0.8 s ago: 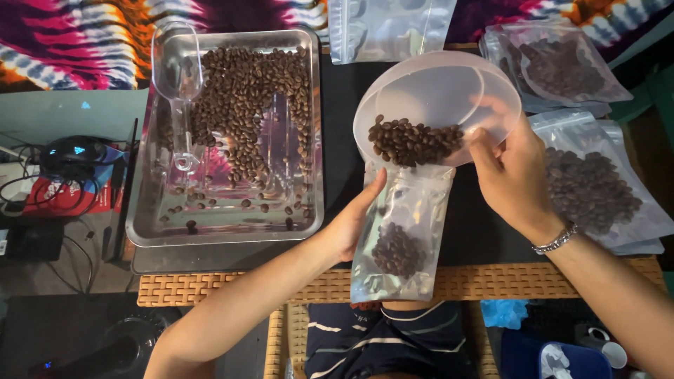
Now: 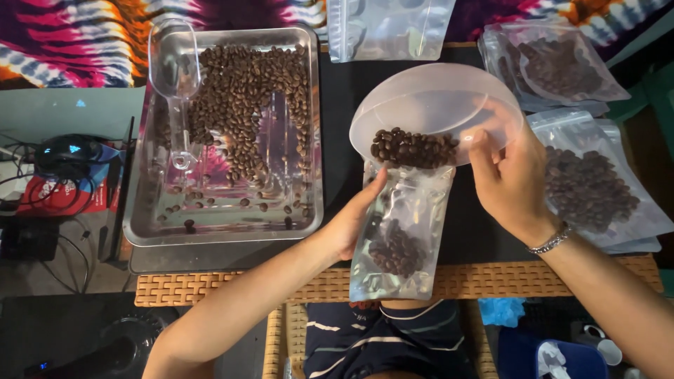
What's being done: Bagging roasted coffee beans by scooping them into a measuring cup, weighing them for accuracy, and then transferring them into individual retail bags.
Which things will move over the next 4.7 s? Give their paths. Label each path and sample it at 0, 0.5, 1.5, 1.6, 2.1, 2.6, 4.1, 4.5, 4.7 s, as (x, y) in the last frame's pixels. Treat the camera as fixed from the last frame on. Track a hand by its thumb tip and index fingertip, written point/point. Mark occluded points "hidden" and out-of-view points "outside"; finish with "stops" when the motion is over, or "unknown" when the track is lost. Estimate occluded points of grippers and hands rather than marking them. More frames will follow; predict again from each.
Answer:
translucent plastic bowl: (436, 116) (437, 115) (441, 125) (444, 126) (450, 127) (425, 85) (390, 97) stops
clear zip pouch with coffee beans: (400, 232) (400, 232) (399, 230) (400, 230) (399, 229) (399, 226) (391, 232) (393, 223) (396, 218)
left hand: (389, 161)/(421, 184) (388, 157)/(414, 177) (378, 152)/(411, 166) (376, 152)/(413, 171) (373, 150)/(410, 171) (373, 152)/(399, 166) (400, 188)/(412, 186) (378, 147)/(413, 165) (372, 143)/(402, 166)
right hand: (478, 134)/(479, 106) (480, 134)/(478, 106) (485, 135)/(480, 135) (479, 140)/(483, 134) (487, 135)/(503, 116) (455, 112)/(458, 101) (379, 180)/(388, 195) (418, 192)/(428, 161) (392, 289)/(387, 263)

